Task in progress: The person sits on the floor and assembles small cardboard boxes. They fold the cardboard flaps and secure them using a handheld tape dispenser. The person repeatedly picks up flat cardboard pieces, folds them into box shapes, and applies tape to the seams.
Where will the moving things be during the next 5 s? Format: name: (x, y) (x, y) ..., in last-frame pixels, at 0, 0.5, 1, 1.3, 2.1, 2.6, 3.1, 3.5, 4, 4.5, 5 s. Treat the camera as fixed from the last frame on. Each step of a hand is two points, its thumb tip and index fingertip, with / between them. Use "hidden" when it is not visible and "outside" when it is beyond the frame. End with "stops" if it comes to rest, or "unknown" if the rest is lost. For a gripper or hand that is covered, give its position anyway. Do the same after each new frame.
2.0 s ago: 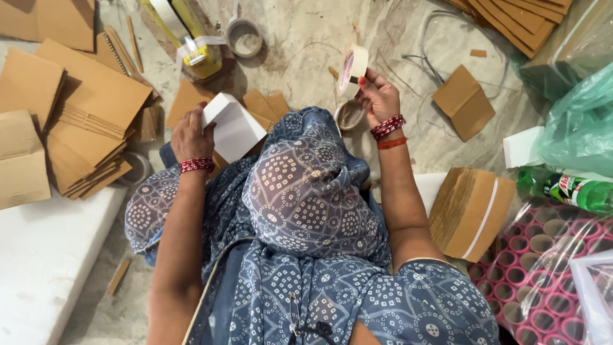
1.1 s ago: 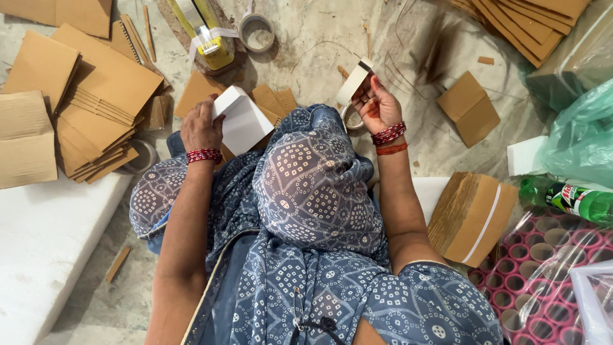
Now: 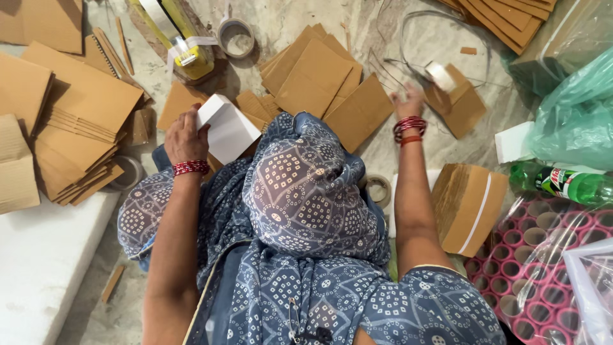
white foam corner piece: (227, 127) (224, 127) (211, 148) (211, 156) (212, 158) (209, 160) (203, 112) (212, 107) (207, 109) (211, 107) (203, 110)
roll of cream tape: (440, 77) (404, 89) stops
creased brown cardboard sheet: (360, 112) (386, 92) (229, 118) (214, 121) (208, 125) (224, 117) (221, 138) (228, 135) (223, 137) (223, 140) (215, 140)
left hand: (207, 127)/(198, 105) (206, 124)/(194, 105) (198, 125)/(189, 114) (188, 124)/(189, 111) (192, 118)/(188, 106) (192, 117)/(191, 109) (197, 112)/(197, 101) (193, 120)/(193, 114) (194, 118)/(193, 108) (212, 123)/(203, 105) (203, 122)/(196, 108)
right hand: (384, 93)/(405, 78) (396, 98)/(403, 91) (261, 102)/(248, 104) (239, 128)/(223, 111) (234, 150)/(221, 118) (244, 121)/(241, 110) (233, 124)/(230, 110) (229, 113)/(235, 94) (220, 112)/(193, 99) (210, 70)/(202, 63) (218, 87)/(217, 85)

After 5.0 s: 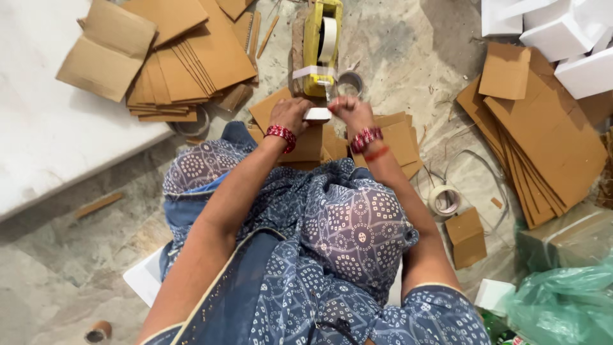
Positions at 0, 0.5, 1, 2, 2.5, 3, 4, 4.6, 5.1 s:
white foam corner piece: (315, 114) (316, 117) (316, 118) (316, 121) (316, 119) (307, 117) (332, 122) stops
creased brown cardboard sheet: (306, 141) (307, 145) (309, 146) (312, 147) (309, 145) (304, 145) (317, 151) (314, 151) (322, 150)
left hand: (307, 122)/(311, 109) (307, 123)/(313, 111) (307, 126)/(313, 111) (305, 123)/(308, 111) (303, 122)/(305, 113) (288, 125)/(291, 108) (315, 130)/(320, 112) (319, 131)/(318, 116) (315, 131)/(319, 120)
right hand: (333, 107)/(334, 105) (323, 141)/(323, 137) (325, 117)/(330, 109) (320, 104)/(320, 99) (326, 108)/(329, 93) (326, 133)/(328, 121) (320, 145)/(318, 148) (318, 142)/(313, 141) (324, 86)/(321, 89)

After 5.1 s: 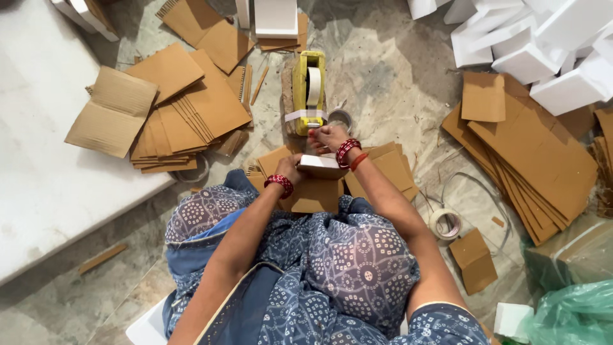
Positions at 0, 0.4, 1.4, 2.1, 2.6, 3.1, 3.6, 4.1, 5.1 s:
white foam corner piece: (320, 163) (316, 164) (313, 167) (320, 173) (318, 170) (328, 150) (298, 151) (301, 155) (305, 151)
creased brown cardboard sheet: (317, 189) (318, 190) (321, 195) (323, 199) (321, 195) (331, 169) (319, 168) (297, 182) (301, 178)
left hand: (308, 171)/(311, 161) (312, 173)/(314, 163) (303, 162)/(303, 163) outside outside (315, 181)/(279, 156) (291, 167)/(287, 148) (286, 159)/(297, 147) (293, 158)/(299, 148)
right hand: (313, 130)/(310, 133) (313, 130)/(310, 133) (309, 165)/(306, 149) (325, 182)/(326, 166) (326, 177)/(328, 160) (345, 160)/(360, 151) (328, 173)/(333, 168) (305, 157)/(307, 138) (322, 148)/(321, 151)

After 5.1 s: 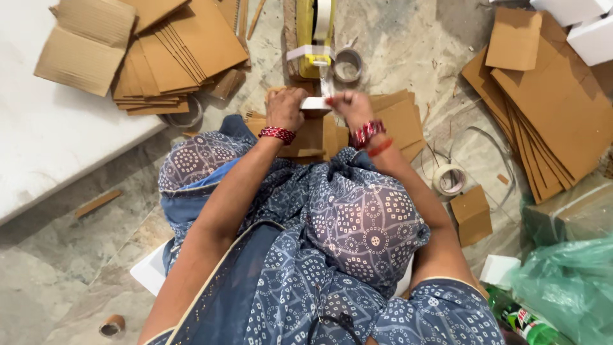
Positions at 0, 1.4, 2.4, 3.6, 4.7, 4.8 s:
white foam corner piece: (312, 103) (312, 98) (316, 94) (310, 98) (326, 106) (328, 108)
left hand: (298, 111)/(305, 99) (295, 104)/(305, 91) (297, 102)/(305, 96) (283, 105)/(291, 84) (300, 109)/(306, 92) (300, 106)/(308, 92)
right hand: (331, 100)/(329, 103) (318, 55)/(314, 59) (315, 84)/(320, 80) (317, 112)/(317, 75) (348, 60)/(349, 49) (335, 47)/(338, 41)

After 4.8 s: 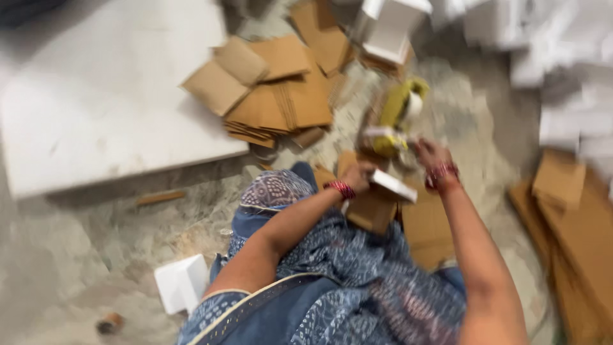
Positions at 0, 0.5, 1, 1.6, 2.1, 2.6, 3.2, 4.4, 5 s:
white foam corner piece: (393, 187) (400, 192) (398, 191) (397, 193) (397, 187) (386, 191) (385, 185) (404, 176) (409, 188)
creased brown cardboard sheet: (374, 208) (385, 214) (380, 210) (374, 212) (379, 214) (379, 217) (378, 210) (387, 202) (388, 210)
left hand: (369, 178)/(379, 169) (382, 191)/(394, 179) (377, 189)/(386, 178) (376, 193)/(389, 179) (378, 192)/(379, 178) (371, 193)/(382, 183) (368, 187)/(379, 165) (377, 184)/(381, 172) (387, 185)/(396, 173)
right hand: (416, 142)/(417, 139) (407, 141)/(406, 148) (380, 204)/(378, 205) (375, 201)/(374, 195) (384, 197)/(384, 203) (396, 155)/(393, 157) (387, 164)/(388, 168) (409, 212)/(426, 192) (416, 145)/(415, 154)

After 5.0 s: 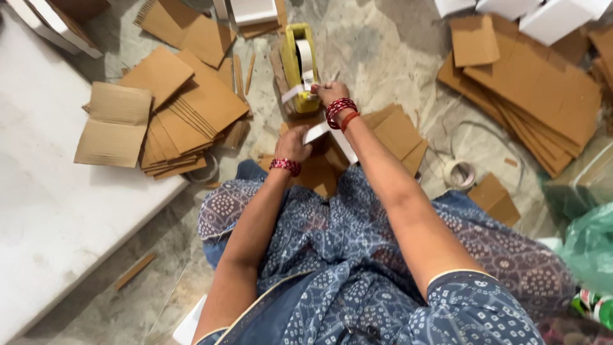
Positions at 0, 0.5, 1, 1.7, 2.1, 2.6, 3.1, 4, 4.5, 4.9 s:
white foam corner piece: (328, 132) (331, 128) (332, 130) (331, 144) (341, 160) (357, 195) (338, 157) (340, 146) (372, 103) hidden
creased brown cardboard sheet: (321, 163) (324, 160) (332, 151) (324, 167) (329, 181) (358, 217) (337, 180) (336, 177) (375, 173) hidden
left hand: (307, 142)/(309, 126) (310, 144)/(310, 126) (310, 144)/(312, 125) (303, 154)/(310, 137) (315, 162)/(326, 150) (347, 204)/(360, 194) (316, 181)/(314, 162) (309, 168)/(306, 153) (272, 143)/(280, 141) (311, 154)/(311, 145)
right hand: (314, 87)/(320, 95) (334, 154)/(335, 146) (311, 148)/(316, 145) (313, 102)/(311, 106) (326, 144)/(327, 142) (366, 162)/(372, 156) (391, 140)/(389, 134) (361, 171)/(369, 141) (379, 169)/(367, 138) (524, 43)/(557, 12)

